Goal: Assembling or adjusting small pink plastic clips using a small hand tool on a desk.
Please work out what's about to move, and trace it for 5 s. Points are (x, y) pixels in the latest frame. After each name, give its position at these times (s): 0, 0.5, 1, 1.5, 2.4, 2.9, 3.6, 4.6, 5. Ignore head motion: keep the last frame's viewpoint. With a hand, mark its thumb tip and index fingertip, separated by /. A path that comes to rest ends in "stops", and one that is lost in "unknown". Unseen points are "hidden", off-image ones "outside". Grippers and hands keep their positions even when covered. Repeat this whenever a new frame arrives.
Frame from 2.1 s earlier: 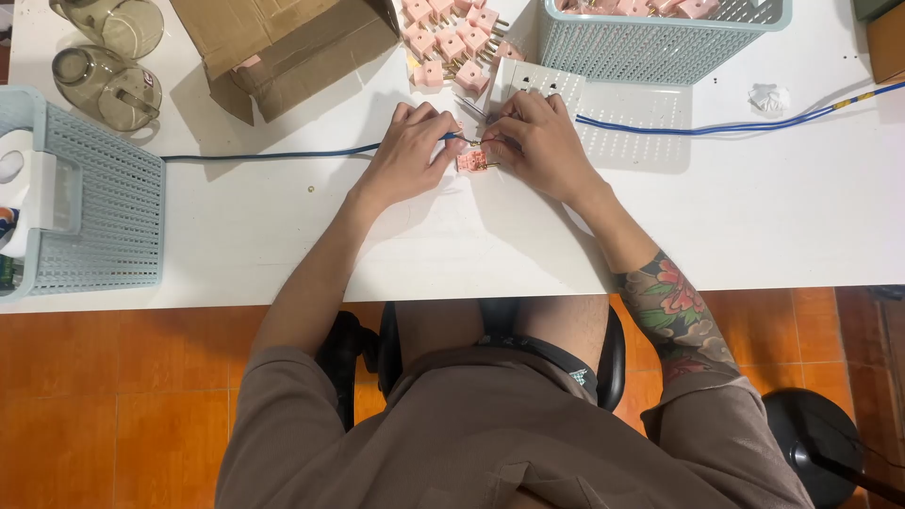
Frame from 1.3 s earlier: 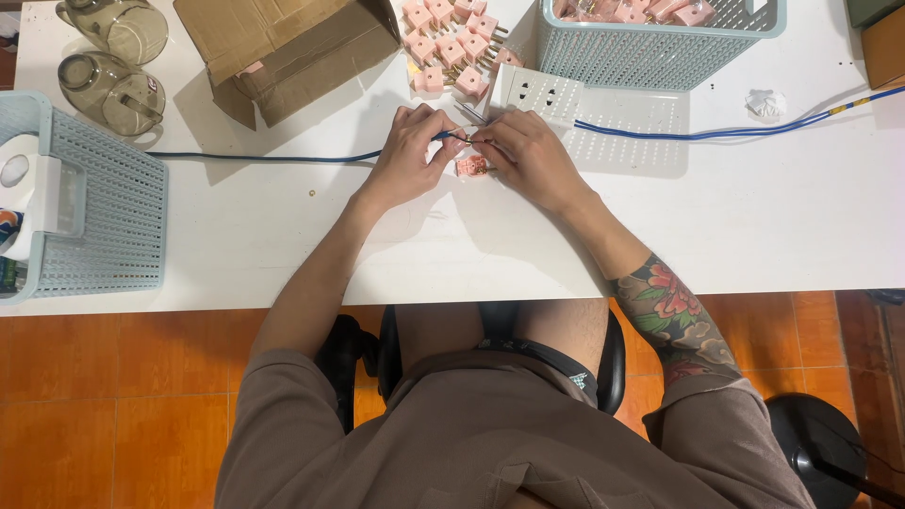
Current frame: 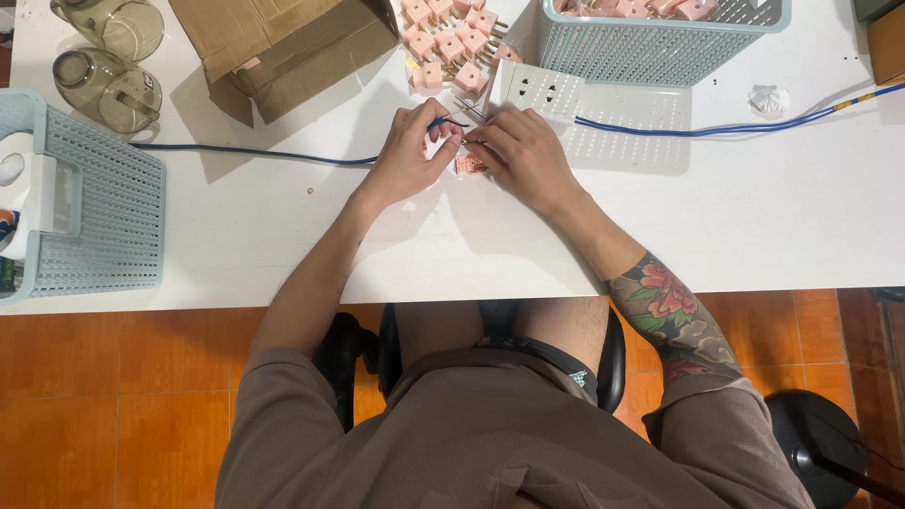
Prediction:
small brass plug pin: (468, 140) (488, 115) (488, 116) (487, 119) (481, 124) (481, 126) (479, 128) (473, 135) hidden
left hand: (457, 140)/(446, 136) (441, 114)/(434, 131) (446, 124)/(436, 141) (448, 125)/(437, 141) (451, 130)/(442, 145) (453, 129)/(449, 143) (453, 131)/(458, 146) (465, 136)/(461, 141) (467, 134)/(462, 138)
right hand: (468, 145)/(472, 139) (491, 118)/(494, 116) (492, 119)/(491, 114) (489, 120)/(490, 115) (482, 127)/(485, 123) (483, 128)/(486, 124) (483, 129)/(482, 125) (474, 141)/(472, 131) (479, 137)/(467, 125)

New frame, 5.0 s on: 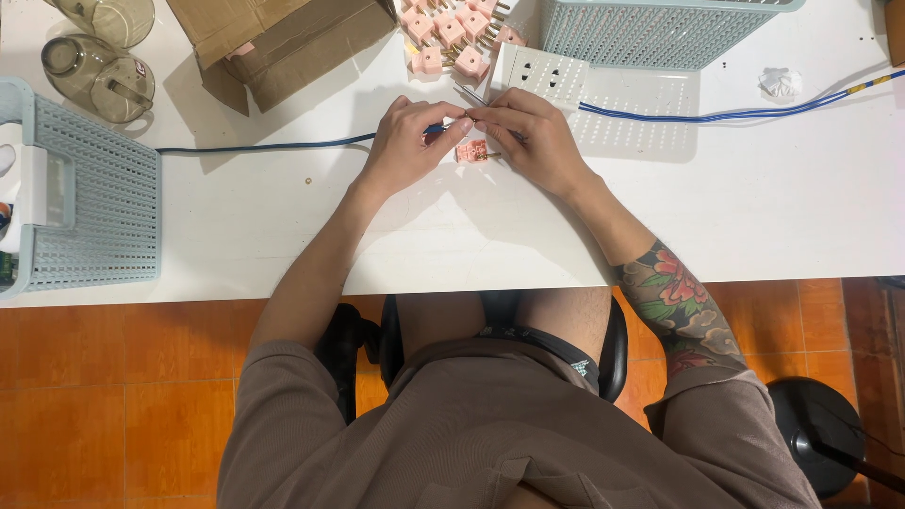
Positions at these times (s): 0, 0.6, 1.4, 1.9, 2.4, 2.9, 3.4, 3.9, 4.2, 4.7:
small brass plug pin: hidden hidden hidden hidden (474, 125) (472, 131) (474, 139) stops
left hand: (467, 122)/(462, 125) (463, 119)/(465, 142) (466, 126)/(466, 134) (468, 132)/(467, 136) (456, 124)/(452, 145) (460, 124)/(456, 153) (464, 130)/(451, 160) (463, 184)/(453, 143) (458, 163)/(455, 144) (457, 159)/(461, 142)
right hand: (480, 124)/(467, 112) (478, 123)/(471, 115) (479, 124)/(469, 114) (473, 132)/(475, 123) (476, 124)/(475, 122) (473, 130)/(471, 126) (475, 144)/(476, 136) stops

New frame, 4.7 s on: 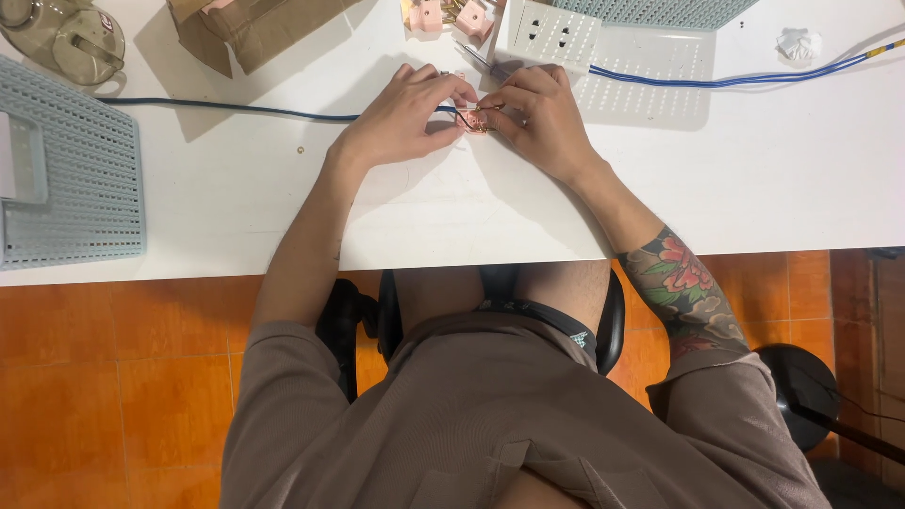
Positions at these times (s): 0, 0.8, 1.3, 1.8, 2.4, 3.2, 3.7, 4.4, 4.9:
small clear-handled screwdriver: (491, 68) (491, 68) (491, 68) (491, 68) (502, 81) (523, 54) (510, 62) (499, 78) (501, 80)
right hand: (477, 118)/(480, 108) (495, 113)/(485, 106) (493, 112)/(492, 114) (493, 116)/(495, 111) (519, 91)/(530, 88) (532, 41)/outside (517, 50)/(527, 17) (502, 73)/(512, 47) (511, 74)/(505, 48)

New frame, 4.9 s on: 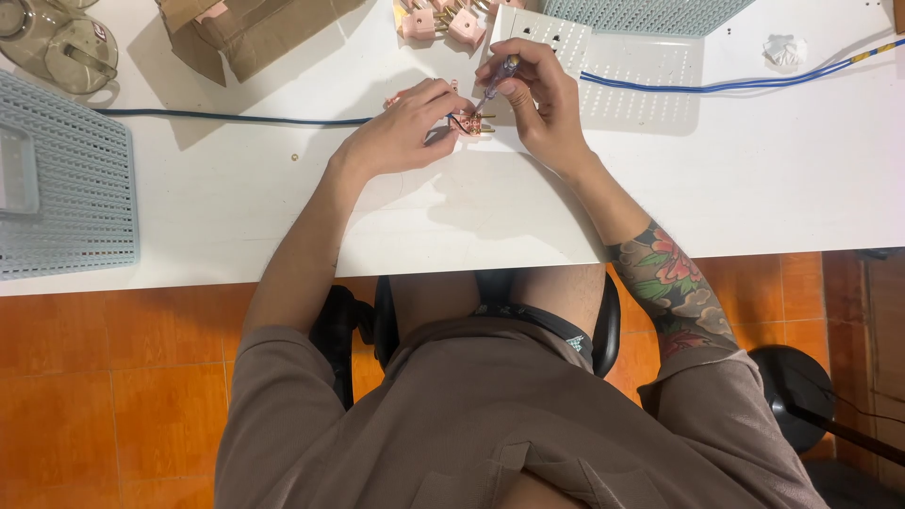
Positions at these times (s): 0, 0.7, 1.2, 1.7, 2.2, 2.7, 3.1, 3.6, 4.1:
right hand: (504, 79)/(498, 53) (492, 84)/(480, 54) (481, 84)/(479, 56) (488, 77)/(485, 46) (501, 72)/(482, 41) (500, 73)/(478, 49) (483, 75)/(483, 43) (497, 73)/(482, 39) (498, 73)/(479, 44)

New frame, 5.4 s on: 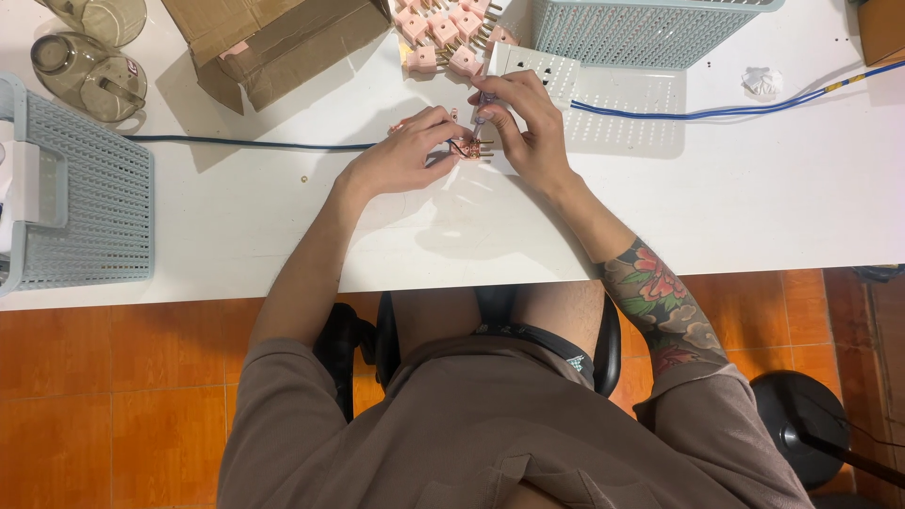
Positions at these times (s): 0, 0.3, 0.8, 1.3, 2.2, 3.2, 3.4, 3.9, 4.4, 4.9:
small brass plug pin: (484, 143) (484, 143) (483, 145) (483, 143) (482, 139) (481, 140) (481, 140) (478, 132) (474, 127) (475, 124)
small clear-handled screwdriver: (482, 115) (484, 115) (496, 90) (488, 109) (475, 112) stops
left hand: (456, 155)/(468, 146) (454, 157)/(467, 147) (453, 156)/(470, 135) (465, 163)/(460, 153) (466, 149)/(460, 150) (467, 151)/(458, 148) (469, 154)/(459, 148) (475, 143)/(465, 140) (468, 133)/(463, 137) (461, 124)/(464, 133)
right hand: (486, 104)/(475, 83) (486, 105)/(478, 85) (507, 88)/(517, 75) (504, 125)/(497, 105) (489, 146)/(500, 137) (484, 151)/(495, 148) (481, 147)/(494, 144) (478, 138)/(489, 130) (476, 131)/(477, 123) (478, 126)/(476, 121)

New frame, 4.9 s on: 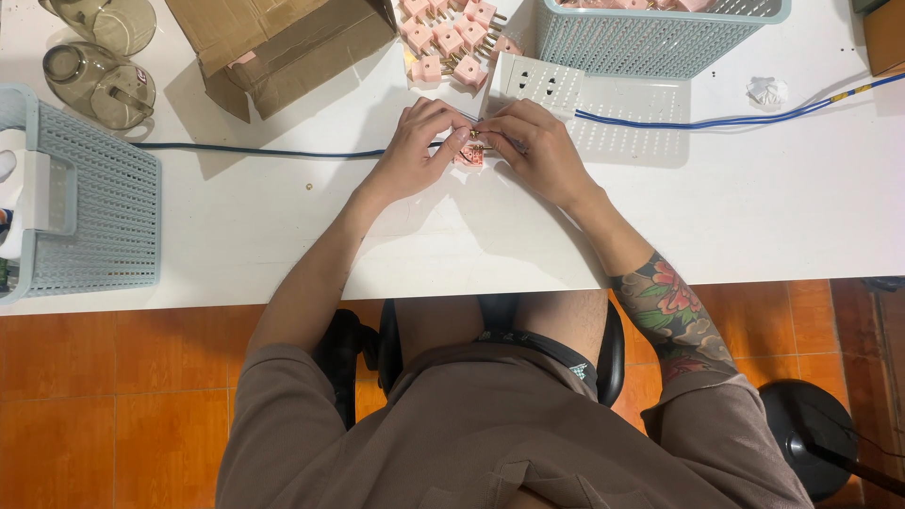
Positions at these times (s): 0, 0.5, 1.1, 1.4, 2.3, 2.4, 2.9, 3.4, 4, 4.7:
left hand: (466, 133)/(469, 141) (462, 147)/(468, 146) (466, 148)/(462, 148) (466, 148)/(461, 150) (466, 150)/(460, 152) (467, 160)/(466, 153) stops
right hand: (482, 135)/(481, 130) (485, 142)/(487, 131) (485, 153)/(483, 149) (485, 154)/(485, 146) (477, 154)/(481, 147) (478, 152)/(480, 146) (483, 154)/(481, 150) (485, 157)/(486, 155) (485, 156)/(487, 149) (476, 154)/(480, 148)

